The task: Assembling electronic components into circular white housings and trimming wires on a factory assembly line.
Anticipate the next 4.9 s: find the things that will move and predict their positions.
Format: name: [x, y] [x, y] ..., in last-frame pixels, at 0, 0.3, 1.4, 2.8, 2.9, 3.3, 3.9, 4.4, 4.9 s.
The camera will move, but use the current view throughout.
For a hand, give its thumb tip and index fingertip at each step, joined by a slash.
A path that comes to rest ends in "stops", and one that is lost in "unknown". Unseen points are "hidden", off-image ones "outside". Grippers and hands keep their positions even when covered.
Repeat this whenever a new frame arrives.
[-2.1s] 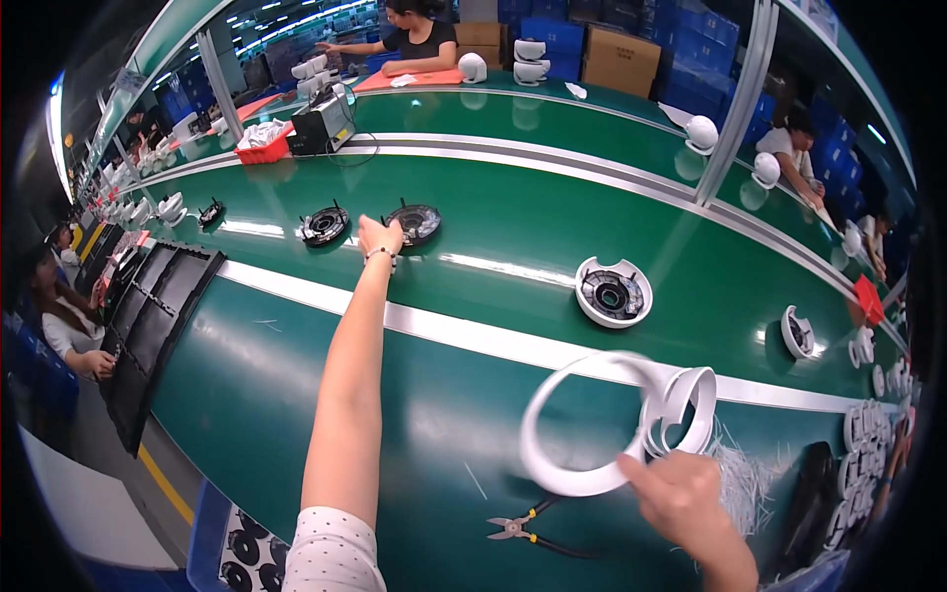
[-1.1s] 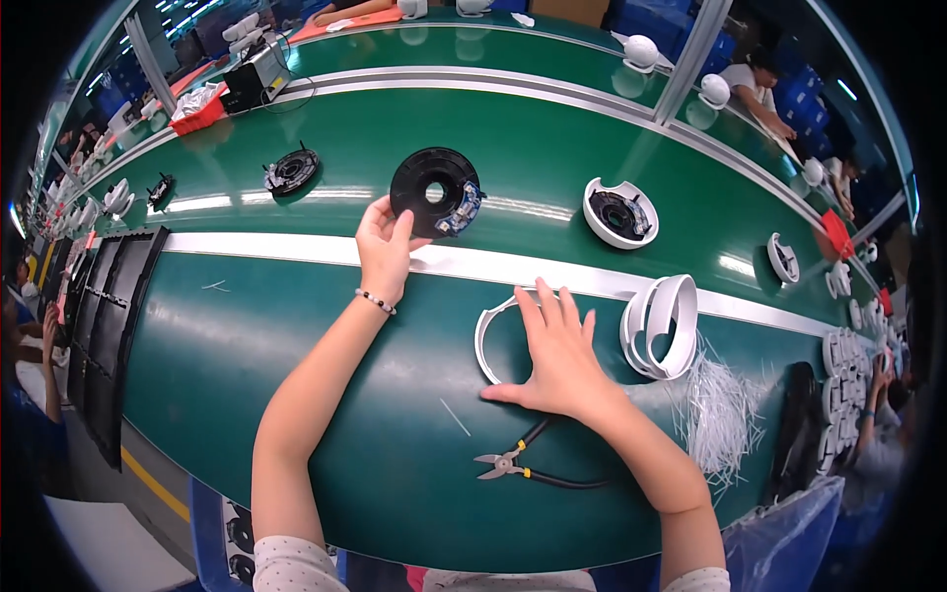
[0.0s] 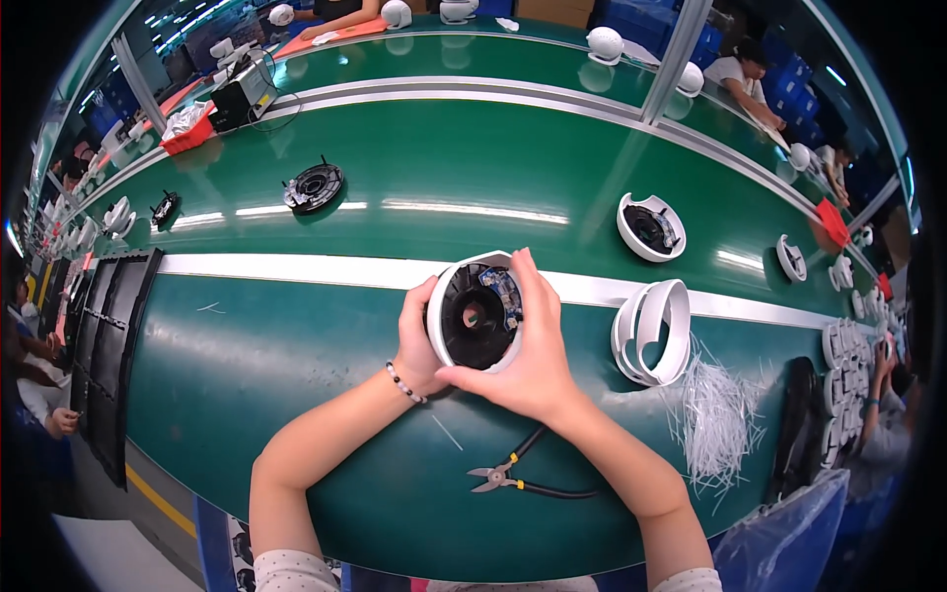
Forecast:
white ring housing: [476, 314] [473, 309] [513, 213] [615, 218] stops
white ring housing: [660, 329] [660, 329] [660, 329] [423, 350] [422, 349] [490, 242] [430, 276] [421, 295] [424, 293]
black disc with circuit board: [478, 314] [473, 309] [510, 215] [613, 218] stops
black disc with circuit board: [314, 188] [314, 188] [314, 188] [366, 189] [371, 190] [381, 211] [373, 272] [372, 286] [384, 287]
left hand: [431, 274]/[490, 269] [404, 254]/[501, 265] [483, 182]/[493, 187] [366, 168]/[354, 183] [369, 175]/[359, 183] [389, 222]/[372, 208] [372, 235]/[422, 236] [357, 231]/[429, 247] [379, 243]/[428, 249]
right hand: [446, 374]/[523, 257] [443, 366]/[520, 251] [679, 298]/[661, 259] [394, 407]/[406, 298] [396, 404]/[404, 297] [443, 261]/[512, 217] [388, 326]/[451, 227] [398, 344]/[424, 232] [404, 352]/[429, 234]

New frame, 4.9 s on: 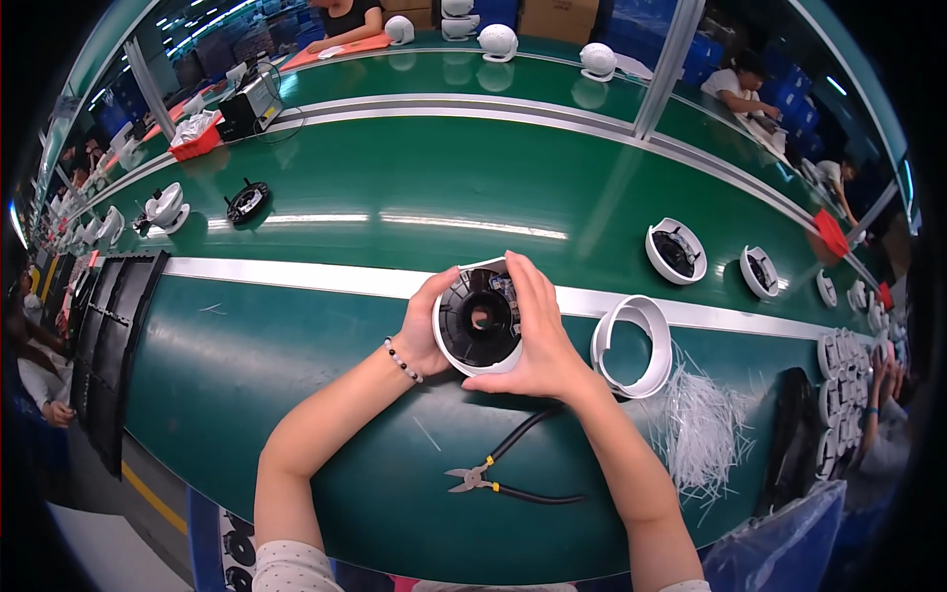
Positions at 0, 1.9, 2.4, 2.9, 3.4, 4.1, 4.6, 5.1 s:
white ring housing: [479, 317] [526, 227] stops
white ring housing: [633, 345] hidden [407, 348] [401, 346] [413, 343] [385, 293] [368, 291] [355, 289]
black disc with circuit board: [479, 317] [527, 227] stops
black disc with circuit board: hidden [265, 547] [218, 489] [156, 369] [311, 330] [302, 327] [298, 321] [274, 312]
left hand: [453, 265]/[503, 274] [260, 515]/[254, 510] [254, 505]/[247, 496] [135, 386]/[124, 372] [288, 291]/[303, 287] [288, 284]/[300, 289] [282, 323]/[280, 286] [257, 306]/[258, 289]

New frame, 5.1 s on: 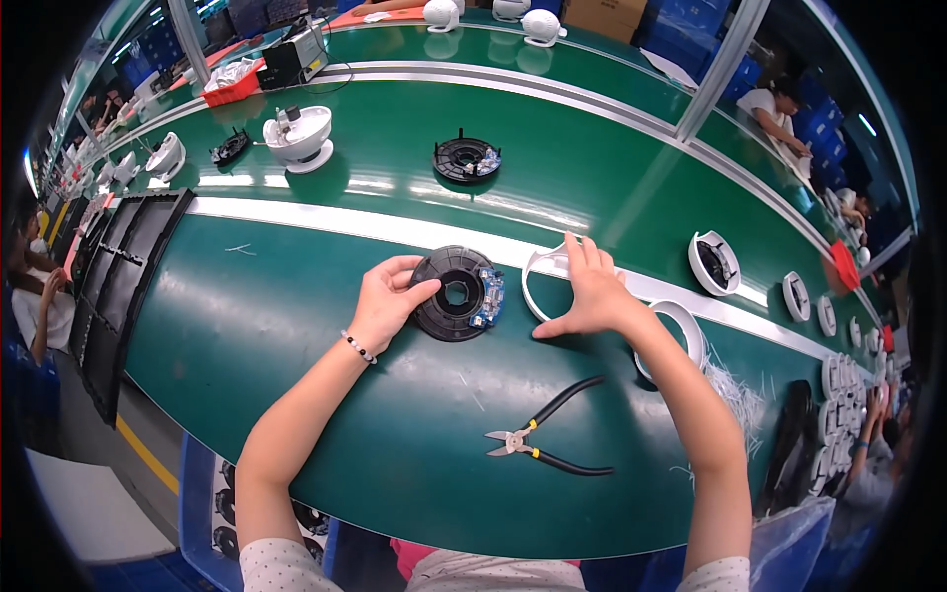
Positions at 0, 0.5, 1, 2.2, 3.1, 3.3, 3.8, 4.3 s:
white ring housing: [564, 286] [483, 264] [457, 273] [376, 267] [337, 224] [409, 190] [587, 207] [550, 187]
black disc with circuit board: [456, 293] [466, 263] [442, 268] [349, 268] [334, 224] [402, 190] [587, 207] [547, 186]
left hand: [436, 283]/[431, 261] [434, 246]/[466, 237] [417, 217]/[474, 225] [349, 231]/[408, 231] [325, 190]/[402, 183] [387, 144]/[445, 156] [460, 133]/[461, 128] [448, 161]/[446, 146]
right hand: [546, 337]/[576, 234] [451, 319]/[535, 211] [443, 342]/[493, 207] [388, 357]/[392, 186] [326, 289]/[395, 178] [402, 261]/[400, 198] [576, 244]/[572, 213] [420, 314]/[460, 294]

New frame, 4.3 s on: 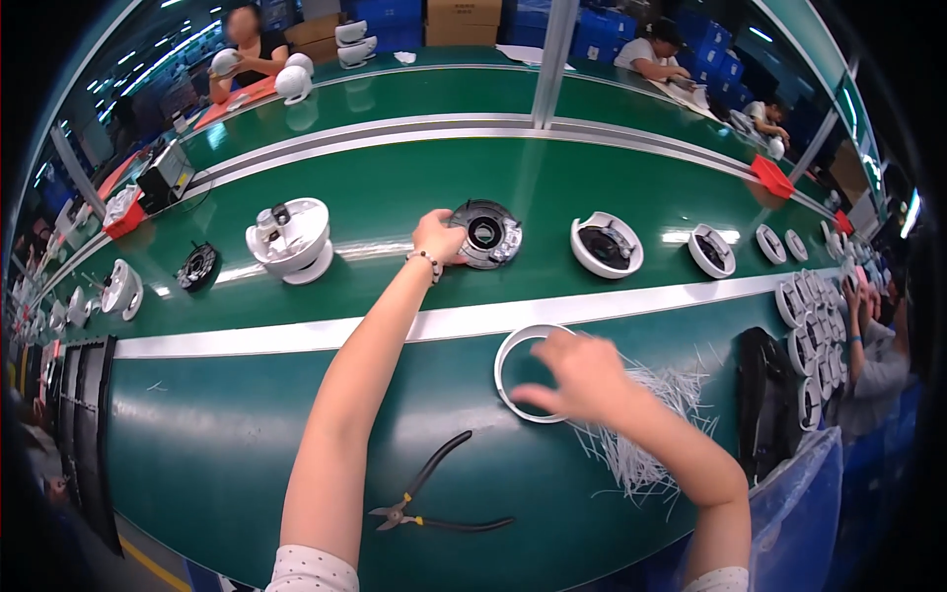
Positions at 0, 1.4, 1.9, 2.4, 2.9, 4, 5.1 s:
white ring housing: [539, 373] [539, 373] [521, 377] [459, 309] [408, 326] [357, 339] [308, 348]
black disc with circuit board: [484, 234] [371, 306] [359, 305] [356, 337] [289, 357] [254, 357] [213, 362]
left hand: [460, 231]/[448, 213] [350, 304]/[352, 304] [342, 308]/[345, 305] [359, 368]/[368, 323] [279, 317]/[324, 312] [234, 313]/[293, 313] [213, 333]/[252, 323]
right hand: [522, 392]/[547, 362] [424, 396]/[451, 345] [440, 449]/[444, 350] [344, 362]/[415, 287] [299, 402]/[346, 291] [267, 405]/[281, 301] [235, 403]/[244, 312]

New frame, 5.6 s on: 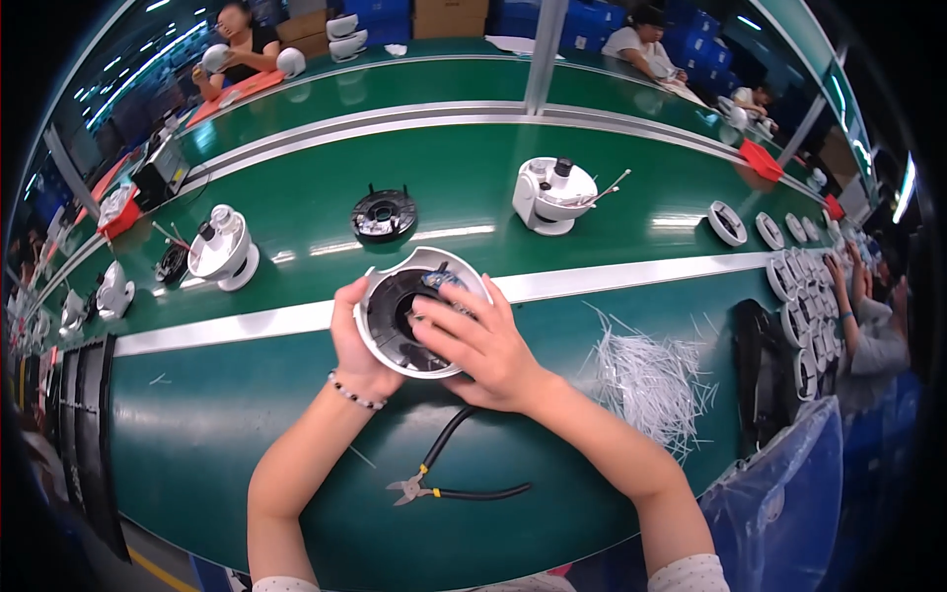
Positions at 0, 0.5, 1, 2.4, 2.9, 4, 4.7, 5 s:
white ring housing: [422, 312] [565, 275] [638, 222] [629, 221] stops
black disc with circuit board: [419, 315] [561, 274] [637, 220] [628, 220] stops
black and yellow wire cutters: [425, 482] [425, 482] [425, 482] [538, 201] [627, 196] [608, 196] [617, 176] [424, 127]
left hand: [357, 278]/[417, 267] [373, 295]/[409, 287] [372, 447]/[384, 406] [354, 426]/[360, 397] [339, 426]/[349, 391] [289, 424]/[296, 392] [258, 421]/[263, 389] [254, 417]/[260, 386]
right hand: [440, 372]/[423, 322] [596, 314]/[570, 294] [637, 249]/[630, 230] [544, 284]/[567, 233] [659, 230]/[670, 203] [635, 220]/[668, 213] [638, 211]/[657, 183] [495, 176]/[489, 109]

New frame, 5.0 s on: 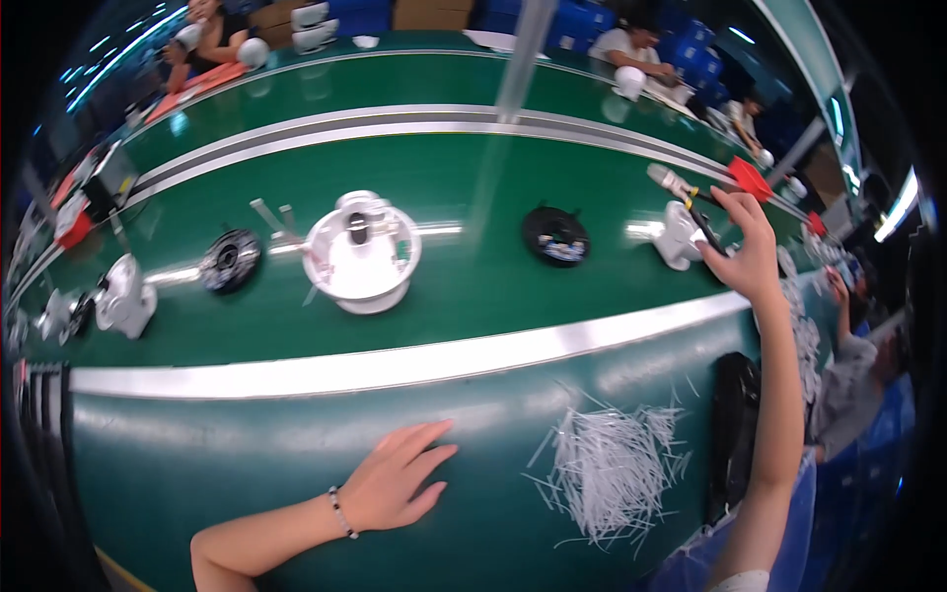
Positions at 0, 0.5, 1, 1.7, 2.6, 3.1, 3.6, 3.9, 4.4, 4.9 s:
black disc with circuit board: [555, 235] [555, 235] [555, 235] [555, 235] [570, 241] [601, 115] [100, 368] [67, 413] [94, 458] [61, 442]
black disc with circuit board: [231, 260] [231, 260] [231, 260] [231, 260] [231, 260] [231, 260] [256, 257] [164, 363] [59, 441] hidden
black and yellow wire cutters: [684, 194] [383, 245] [375, 246] [428, 429] [319, 574] stops
left hand: [437, 482]/[448, 445] [418, 494]/[432, 458] [393, 498]/[405, 464] [249, 366]/[248, 347] [212, 486]/[197, 454] [320, 445]/[315, 427] [304, 296]/[299, 282] [204, 381]/[205, 373] [69, 442]/[67, 437] [128, 475]/[121, 464]
right hand: [710, 243]/[716, 191] [456, 254]/[388, 209] [418, 224]/[359, 210] [428, 439]/[360, 395] [581, 269]/[594, 238] [609, 159]/[634, 126] [192, 410]/[143, 383] [119, 434]/[104, 421] [115, 464]/[105, 459] outside/[184, 545]

